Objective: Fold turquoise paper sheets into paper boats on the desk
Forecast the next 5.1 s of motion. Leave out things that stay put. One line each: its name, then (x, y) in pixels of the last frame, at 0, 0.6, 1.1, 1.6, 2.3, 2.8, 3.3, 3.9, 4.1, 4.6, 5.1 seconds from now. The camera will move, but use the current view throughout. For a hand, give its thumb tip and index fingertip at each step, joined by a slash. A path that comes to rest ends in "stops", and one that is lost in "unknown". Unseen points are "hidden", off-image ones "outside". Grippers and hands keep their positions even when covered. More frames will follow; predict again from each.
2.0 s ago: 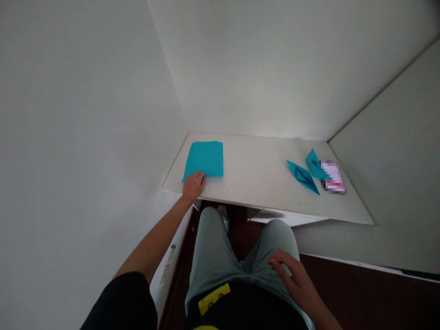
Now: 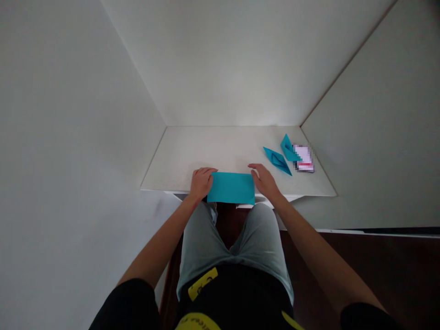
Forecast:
turquoise origami paper: (232, 187) (229, 175) (230, 175) (229, 183) (234, 188) (224, 174) (232, 176) (236, 178) stops
left hand: (212, 175)/(218, 172) (226, 178)/(223, 165) (238, 186)/(235, 171) (224, 188)/(229, 183) (235, 201)/(240, 188) (219, 176)/(220, 175) (219, 173)/(216, 173) (230, 183)/(230, 172) (236, 185)/(235, 175) (235, 186)/(236, 171) (238, 185)/(237, 170)
right hand: (252, 172)/(246, 168) (227, 175)/(228, 164) (241, 174)/(243, 162) (250, 173)/(249, 160) (258, 167)/(251, 168) (246, 178)/(242, 174) (245, 172)/(246, 167) (249, 168)/(247, 164) (243, 177)/(238, 171) (233, 184)/(233, 172) (249, 189)/(250, 177)

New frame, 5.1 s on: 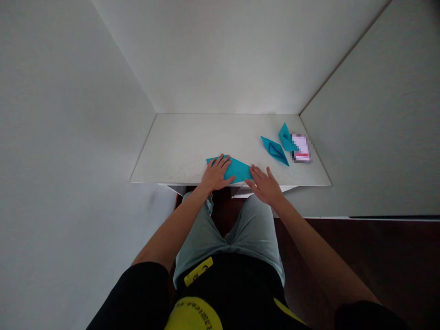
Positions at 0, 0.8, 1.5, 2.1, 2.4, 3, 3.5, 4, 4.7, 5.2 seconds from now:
left hand: (234, 177)/(233, 161) (220, 163)/(216, 157) (236, 182)/(233, 169) (232, 186)/(229, 171) (226, 187)/(224, 174) (222, 179)/(224, 165) (231, 190)/(230, 175) (214, 187)/(218, 174) (211, 167)/(210, 168) (211, 171)/(207, 158)
right hand: (245, 181)/(247, 168) (235, 176)/(232, 164) (238, 172)/(232, 167) (228, 167)/(227, 157) (233, 186)/(232, 173) (243, 172)/(240, 170) (228, 183)/(226, 171) (241, 187)/(241, 171) (250, 167)/(252, 169) (241, 171)/(239, 159)

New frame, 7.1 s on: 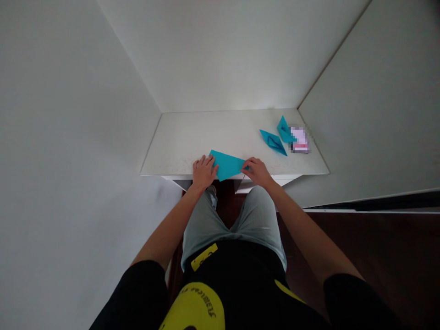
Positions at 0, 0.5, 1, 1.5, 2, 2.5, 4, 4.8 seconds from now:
left hand: (216, 166)/(216, 159) (210, 165)/(211, 153) (210, 167)/(217, 164) (214, 176)/(218, 167) (213, 173)/(215, 170) (215, 167)/(215, 166) (217, 173)/(217, 171) (228, 165)/(230, 158)
right hand: (240, 169)/(241, 169) (240, 168)/(239, 160) (242, 169)/(236, 168) (235, 185)/(229, 166) (245, 172)/(244, 173) (246, 164)/(249, 167) (246, 171)/(245, 170) (237, 163)/(239, 155)

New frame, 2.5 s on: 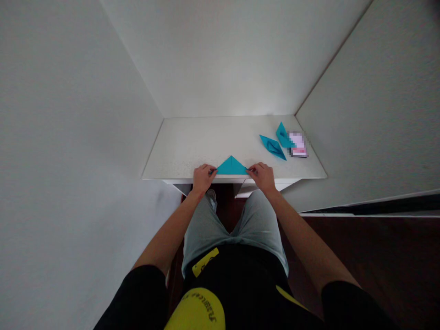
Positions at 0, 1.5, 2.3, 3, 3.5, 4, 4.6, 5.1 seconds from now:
left hand: (216, 171)/(216, 171) (218, 177)/(218, 175) (230, 170)/(231, 162) (219, 172)/(225, 167) (222, 176)/(225, 174) (222, 170)/(222, 167) (222, 178)/(227, 169) (225, 166)/(225, 168)
right hand: (247, 168)/(249, 171) (247, 175)/(245, 175) (238, 168)/(239, 159) (244, 174)/(237, 167) (245, 176)/(244, 177) (248, 169)/(246, 164) (239, 178)/(239, 164) (247, 166)/(247, 166)

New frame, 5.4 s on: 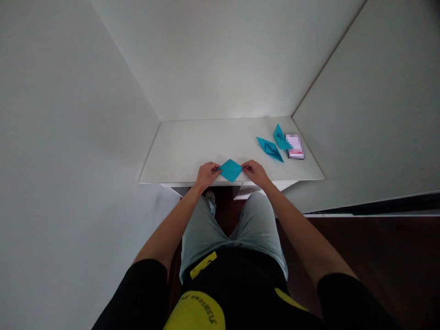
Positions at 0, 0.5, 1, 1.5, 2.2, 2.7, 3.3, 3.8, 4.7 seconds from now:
left hand: (220, 170)/(221, 169) (219, 179)/(225, 173) (225, 182)/(225, 173) (228, 165)/(227, 168) (225, 159)/(224, 164) (225, 161)/(225, 164) (230, 170)/(230, 167) (227, 175)/(228, 163) (230, 167)/(226, 163)
right hand: (243, 168)/(240, 167) (235, 173)/(231, 165) (239, 181)/(240, 167) (247, 168)/(243, 161) (234, 169)/(232, 168) (234, 169)/(232, 169) (231, 169)/(232, 165) (233, 168)/(231, 162) (232, 172)/(231, 165)

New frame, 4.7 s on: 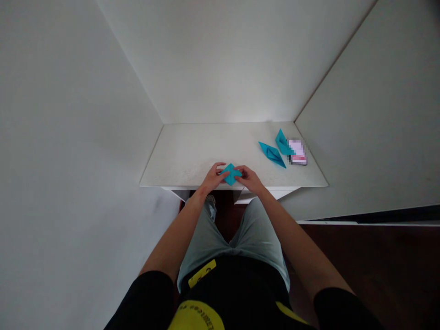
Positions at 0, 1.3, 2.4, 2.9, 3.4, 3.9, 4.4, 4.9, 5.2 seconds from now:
turquoise origami paper: (231, 174) (231, 166) (226, 172) (231, 174) (225, 176) (258, 177) (264, 158) (261, 155) (255, 161)
left hand: (232, 172)/(227, 168) (213, 162)/(211, 164) (223, 181)/(215, 166) (236, 185)/(229, 168) (223, 181)/(227, 169) (256, 175)/(260, 171) (241, 172)/(234, 157) (240, 168)/(232, 156) (240, 166)/(233, 156)
right hand: (234, 177)/(233, 170) (248, 162)/(250, 165) (234, 181)/(237, 168) (238, 182)/(238, 171) (257, 191)/(251, 185) (264, 179)/(265, 176) (273, 168)/(270, 169) (257, 158)/(260, 159) (256, 155)/(254, 155)

